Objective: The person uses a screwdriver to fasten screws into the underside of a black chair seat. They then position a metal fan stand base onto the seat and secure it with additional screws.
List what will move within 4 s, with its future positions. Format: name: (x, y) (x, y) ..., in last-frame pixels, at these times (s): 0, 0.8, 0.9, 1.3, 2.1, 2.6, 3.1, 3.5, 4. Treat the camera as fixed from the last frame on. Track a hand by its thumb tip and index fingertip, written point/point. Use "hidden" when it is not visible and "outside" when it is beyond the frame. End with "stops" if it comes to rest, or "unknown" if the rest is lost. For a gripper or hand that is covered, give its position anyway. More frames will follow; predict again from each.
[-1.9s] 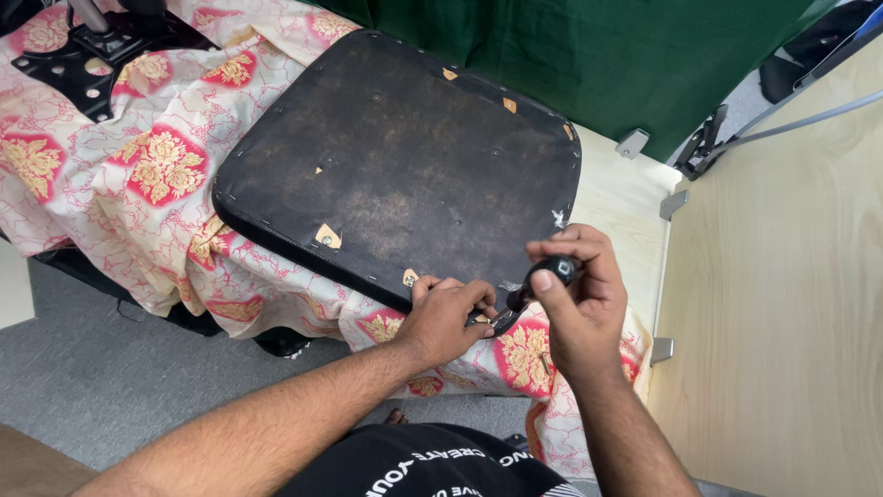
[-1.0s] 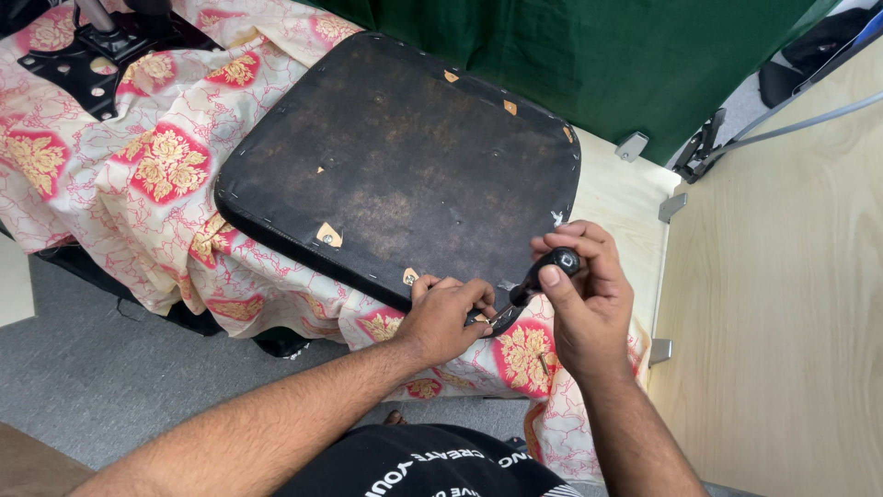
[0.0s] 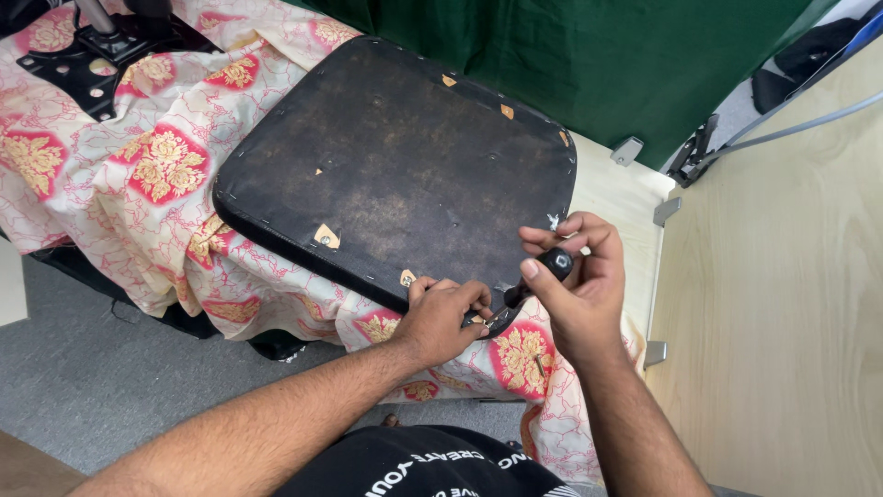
black-handled screwdriver: (534, 280) (528, 280) (531, 292) (531, 279) (535, 274) (525, 281) (514, 281) (529, 231) (470, 220)
left hand: (485, 331)/(488, 308) (485, 329)/(487, 305) (484, 330)/(487, 306) (484, 329)/(487, 307) (486, 330)/(486, 311) (484, 332)/(485, 312) (487, 335)/(486, 314) (392, 228)/(391, 214) (245, 137)/(259, 127)
right hand: (534, 263)/(564, 239) (543, 275)/(533, 255) (524, 267)/(551, 254) (545, 268)/(540, 245) (542, 260)/(541, 240) (528, 297)/(534, 256) (505, 285)/(519, 240) (558, 221)/(591, 212) (498, 210)/(529, 204)

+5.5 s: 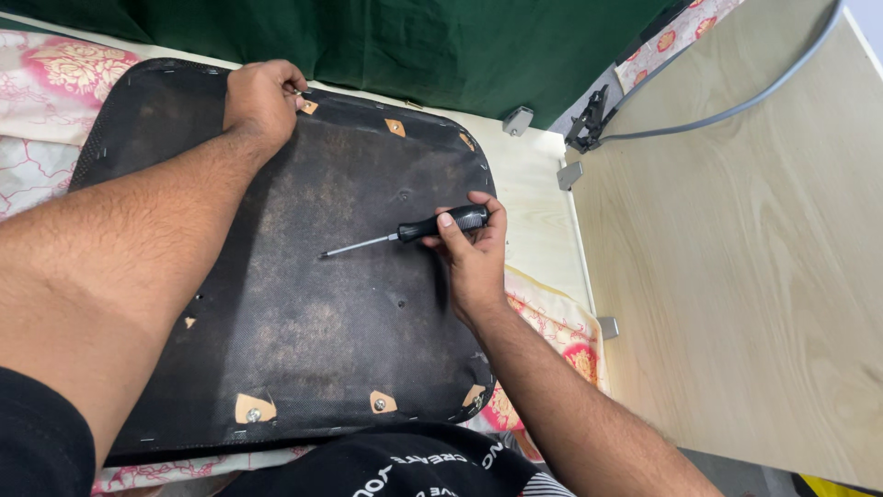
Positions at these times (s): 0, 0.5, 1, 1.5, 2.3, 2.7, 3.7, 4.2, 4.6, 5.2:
black-handled screwdriver: (418, 229) (399, 98) (345, 41) (332, 29) (310, 13) (297, 14) (296, 9) (290, 5) (291, 3) (288, 10)
left hand: (298, 99)/(301, 90) (295, 101)/(294, 81) (298, 101)/(294, 82) (297, 100)/(293, 82) (304, 104)/(294, 81) (298, 97)/(294, 77) (299, 97)/(293, 72) (299, 96)/(291, 68) stops
right hand: (445, 217)/(471, 196) (417, 84)/(458, 56) (346, 31)/outside (326, 16)/outside outside outside outside outside outside outside

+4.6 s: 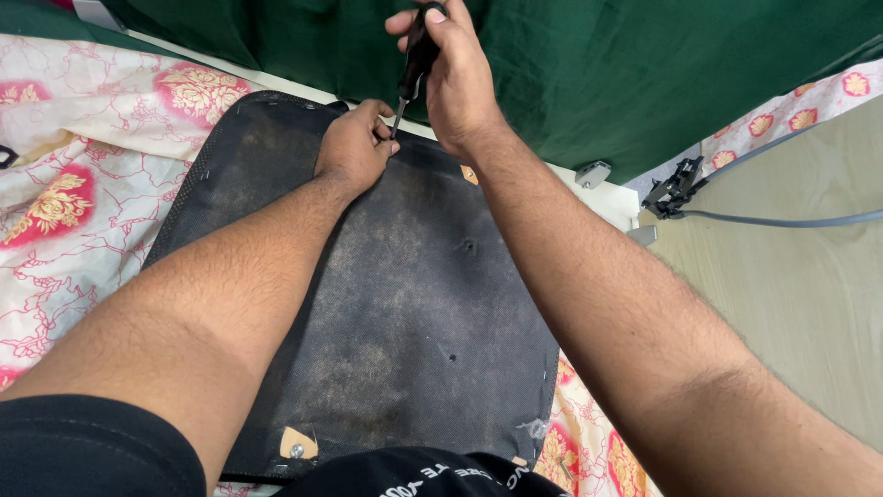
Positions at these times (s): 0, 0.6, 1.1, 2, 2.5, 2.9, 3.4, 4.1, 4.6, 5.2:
black-handled screwdriver: (413, 72) (409, 79) (418, 83) (417, 86) (418, 88) (415, 87) (417, 90) (417, 76) (416, 76) (413, 86)
right hand: (425, 19)/(416, 3) (397, 25)/(419, 13) (404, 33)/(429, 22) (401, 34)/(430, 20) (403, 29)/(427, 21) (399, 37)/(431, 24) (398, 42)/(433, 28) (412, 35)/(418, 9) (418, 41)/(417, 12) (395, 29)/(421, 16)

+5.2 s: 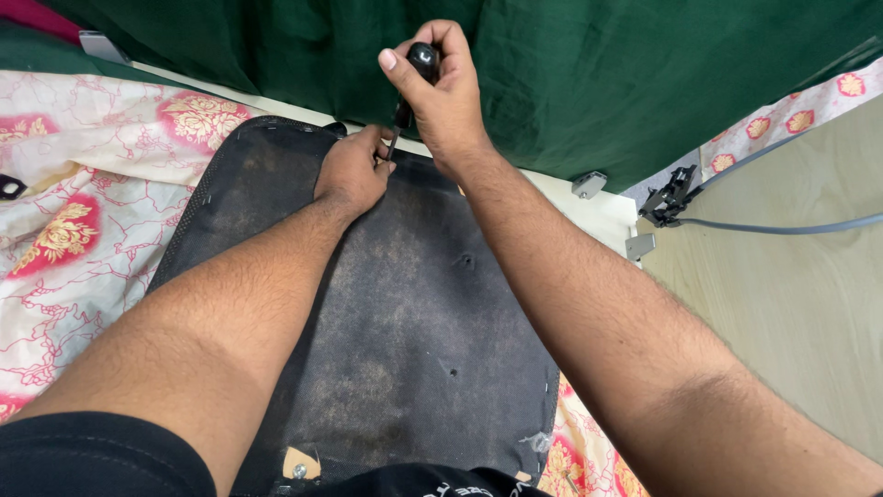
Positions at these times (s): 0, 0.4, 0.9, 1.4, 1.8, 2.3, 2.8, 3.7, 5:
black-handled screwdriver: (406, 105) (401, 94) (413, 110) (410, 108) (413, 109) (409, 106) (408, 100) (403, 97) (422, 112)
left hand: (391, 168)/(389, 141) (391, 166)/(391, 135) (394, 171)/(391, 137) (391, 168)/(392, 139) (389, 170)/(395, 140) (391, 167)/(392, 137) (392, 166)/(394, 137) (391, 166)/(382, 112) (383, 165)/(384, 131)
right hand: (385, 52)/(410, 38) (392, 48)/(402, 28) (392, 47)/(421, 40) (385, 58)/(412, 42) (393, 60)/(415, 51) (388, 57)/(410, 45) (391, 48)/(409, 24) (393, 57)/(404, 24) (411, 87)/(445, 55)

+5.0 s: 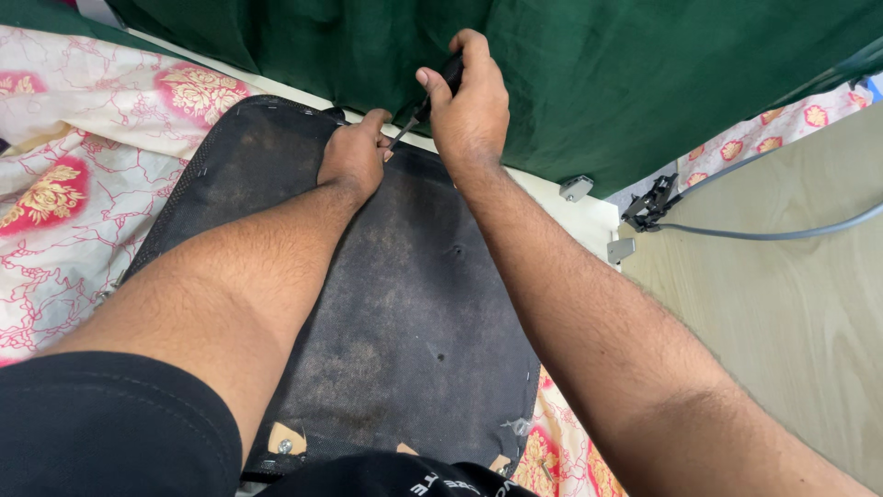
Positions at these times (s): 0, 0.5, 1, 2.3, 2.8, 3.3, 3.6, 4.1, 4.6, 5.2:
black-handled screwdriver: (429, 101) (452, 219) (428, 280) (504, 255) (515, 250) (519, 244) (521, 239) (547, 201) (523, 163) (519, 156)
small metal screw: (386, 152) (383, 175) stops
small metal screw: hidden hidden hidden (413, 195) (455, 198) (460, 203) (459, 202) (461, 211) (462, 202) (462, 202)
left hand: (384, 151)/(388, 118) (120, 235)/(150, 217) (96, 322)/(121, 308) (421, 200)/(422, 191) (459, 196)/(460, 190) (462, 200)/(463, 197) (460, 201)/(460, 198) stops
right hand: (420, 75)/(455, 48) (496, 206)/(517, 198) (474, 275)/(487, 267) (540, 246)/(560, 237) (551, 243)/(569, 232) (553, 237)/(571, 227) (555, 231)/(573, 222) (565, 189)/(605, 172) (523, 146)/(565, 113) (512, 140)/(553, 103)

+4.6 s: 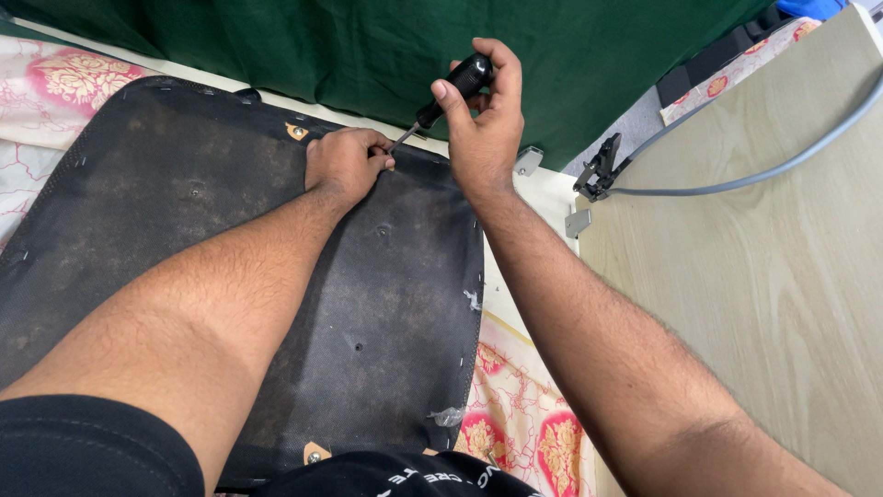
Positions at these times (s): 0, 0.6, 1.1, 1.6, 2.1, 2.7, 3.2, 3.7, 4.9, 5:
black-handled screwdriver: (440, 105) (433, 95) (421, 88) (416, 84) (413, 80) (406, 84) (411, 84) (408, 87) (399, 81) (403, 79)
right hand: (438, 85)/(479, 43) (422, 78)/(462, 30) (437, 51)/(444, 15) (433, 28)/(423, 15) (429, 23)/(418, 11) (406, 27)/(426, 23) (407, 26)/(429, 28) (409, 35)/(429, 26) (395, 27)/(402, 10) (408, 31)/(406, 15)

